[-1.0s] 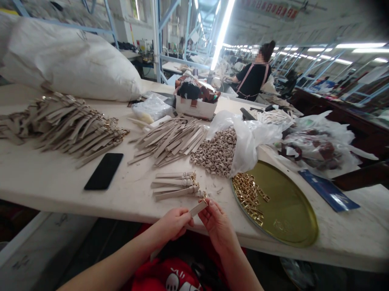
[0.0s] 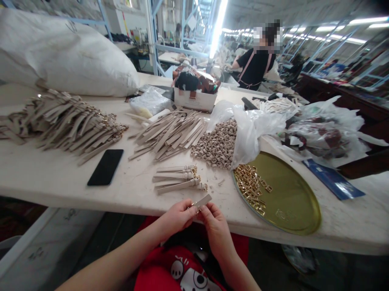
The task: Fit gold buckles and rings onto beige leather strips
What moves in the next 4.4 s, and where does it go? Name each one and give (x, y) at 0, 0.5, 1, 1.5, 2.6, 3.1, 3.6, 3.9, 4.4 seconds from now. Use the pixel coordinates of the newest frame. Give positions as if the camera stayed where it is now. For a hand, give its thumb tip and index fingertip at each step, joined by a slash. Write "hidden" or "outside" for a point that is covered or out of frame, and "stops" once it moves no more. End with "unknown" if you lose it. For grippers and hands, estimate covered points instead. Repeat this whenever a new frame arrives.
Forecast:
beige leather strip: (201, 202) (201, 212) (202, 208) (206, 200) (199, 192) (199, 212) (199, 204) (198, 204) (197, 210)
gold buckle: (195, 207) (193, 216) (195, 213) (200, 205) (204, 186) hidden hidden hidden hidden
small beige ring: hidden hidden hidden hidden (204, 191) (201, 210) (195, 205) (198, 203) (201, 209)
left hand: (201, 208)/(194, 214) (196, 216)/(191, 227) (199, 215)/(195, 225) (202, 209)/(197, 217) (198, 192)/(195, 200) (197, 212)/(195, 220) (192, 206)/(195, 201) (195, 203)/(193, 199) (199, 211)/(194, 211)
right hand: (201, 207)/(198, 207) (198, 216)/(197, 219) (199, 211)/(197, 213) (202, 203)/(202, 206) (203, 189)/(204, 195) (198, 209)/(204, 213) (201, 206)/(200, 211) (201, 200)/(198, 206) (203, 207)/(202, 212)

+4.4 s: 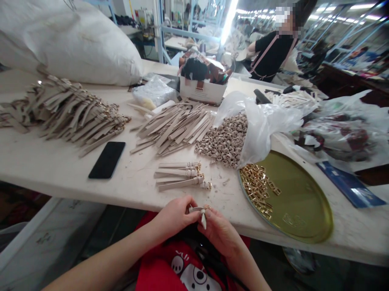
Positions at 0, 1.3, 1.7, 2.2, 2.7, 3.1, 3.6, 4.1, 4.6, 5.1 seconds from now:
beige leather strip: (199, 212) (192, 204) (174, 178) (176, 182) hidden hidden hidden hidden hidden hidden
beige leather strip: hidden hidden hidden (168, 133) (188, 208) (188, 215) (193, 200) (198, 194) (198, 209) (198, 214)
gold buckle: hidden (203, 208) (201, 189) (198, 171) hidden hidden hidden hidden hidden hidden
small beige ring: hidden hidden hidden hidden hidden (213, 173) (214, 182) (214, 185) (199, 207) (194, 213)
left hand: (201, 213)/(196, 212) (193, 211)/(197, 190) (180, 152)/(179, 152) (167, 141)/(168, 140) (192, 212)/(197, 210) (189, 223)/(199, 215) (194, 199)/(200, 208) (195, 204)/(191, 211) (200, 212)/(198, 223) (200, 218)/(199, 210)
right hand: (206, 209)/(204, 214) (196, 204)/(189, 195) (189, 175)/(194, 161) (197, 173)/(198, 163) (214, 166)/(211, 164) (214, 173)/(214, 175) (217, 182)/(215, 177) (217, 184)/(217, 179) (203, 208)/(201, 203) (195, 224)/(193, 224)

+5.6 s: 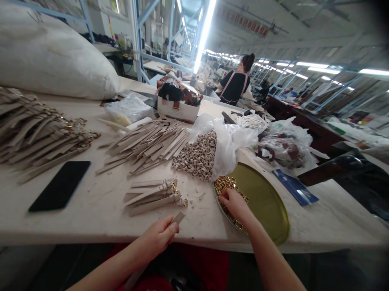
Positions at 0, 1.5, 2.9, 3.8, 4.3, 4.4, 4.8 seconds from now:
beige leather strip: (176, 220) (171, 235) (179, 236) (183, 241) (180, 213) (180, 213) (176, 206)
gold buckle: hidden (180, 232) (172, 241) (172, 245) (171, 218) (171, 218) (182, 209)
small beige ring: hidden hidden hidden hidden (202, 172) (201, 172) (189, 200)
left hand: (180, 225)/(177, 233) (172, 241)/(172, 247) (175, 242)/(169, 257) (179, 251)/(170, 261) (181, 218)/(179, 226) (181, 217)/(179, 225) (177, 211)/(175, 222)
right hand: (221, 197)/(222, 198) (185, 235)/(184, 234) (182, 236)/(180, 245) (176, 246)/(180, 251) (201, 177)/(200, 179) (201, 176)/(200, 178) (188, 200)/(191, 195)

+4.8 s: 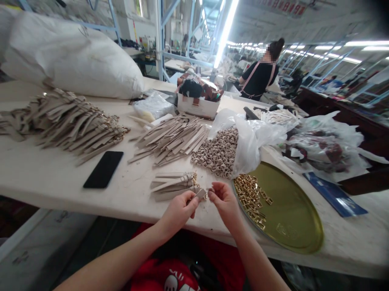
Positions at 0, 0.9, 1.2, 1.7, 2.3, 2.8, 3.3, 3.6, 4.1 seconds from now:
beige leather strip: (198, 195) (194, 217) (195, 215) (197, 213) (194, 227) (191, 246) (190, 235) (194, 206) (178, 204)
gold buckle: (204, 198) hidden hidden hidden (209, 218) (207, 242) (206, 237) (205, 220) (204, 201)
small beige ring: (210, 191) (200, 212) (198, 212) (199, 211) hidden hidden hidden hidden hidden
left hand: (199, 199)/(197, 209) (195, 221)/(194, 232) (192, 220)/(196, 220) (199, 211)/(196, 206) (197, 233)/(200, 221) (190, 256)/(196, 241) (194, 249)/(197, 234) (197, 217)/(198, 201) (181, 147)/(180, 146)
right hand: (209, 191)/(211, 187) (201, 217)/(199, 211) (198, 217)/(198, 214) (203, 210)/(199, 211) (202, 219)/(207, 220) (197, 244)/(197, 246) (198, 235)/(193, 235) (199, 208)/(198, 204) (194, 204)/(206, 188)

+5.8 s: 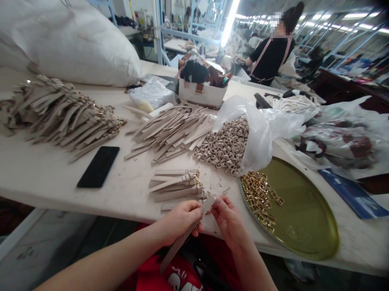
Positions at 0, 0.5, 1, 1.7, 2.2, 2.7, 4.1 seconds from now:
beige leather strip: (190, 229) (197, 232) (199, 248) (211, 215) (216, 216) (209, 239) (210, 228)
gold buckle: hidden hidden hidden hidden (234, 209) (198, 241) (201, 232)
small beige ring: (215, 200) (214, 221) (201, 246) hidden hidden hidden hidden
left hand: (206, 211)/(206, 218) (198, 236)/(197, 246) (196, 266)/(199, 263) (211, 219)/(207, 228) (214, 222)/(212, 230) (206, 254)/(207, 249) (203, 236)/(197, 242)
right hand: (218, 198)/(218, 202) (215, 225)/(214, 216) (201, 255)/(202, 245) (251, 194)/(253, 195) (239, 206)/(234, 199) (202, 248)/(200, 229) (205, 230)/(201, 234)

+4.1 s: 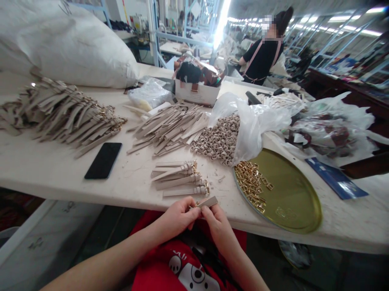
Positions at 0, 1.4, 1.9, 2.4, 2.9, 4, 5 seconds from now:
beige leather strip: (206, 204) (200, 183) (197, 189) (196, 204) (197, 200) (197, 204) (191, 218)
gold buckle: (198, 207) (205, 186) (203, 193) hidden hidden hidden hidden
small beige ring: hidden (218, 156) (205, 185) (201, 198) (200, 197) (200, 204) (195, 216)
left hand: (200, 210)/(196, 215) (199, 183)/(198, 189) (199, 188)/(194, 196) (200, 204)/(193, 211) (198, 199)/(197, 207) (192, 208)/(198, 198) (197, 222)/(196, 220)
right hand: (202, 205)/(198, 209) (219, 157)/(218, 158) (208, 190)/(208, 183) (207, 198)/(202, 193) (203, 197)/(202, 191) (206, 201)/(205, 199) (195, 219)/(203, 217)

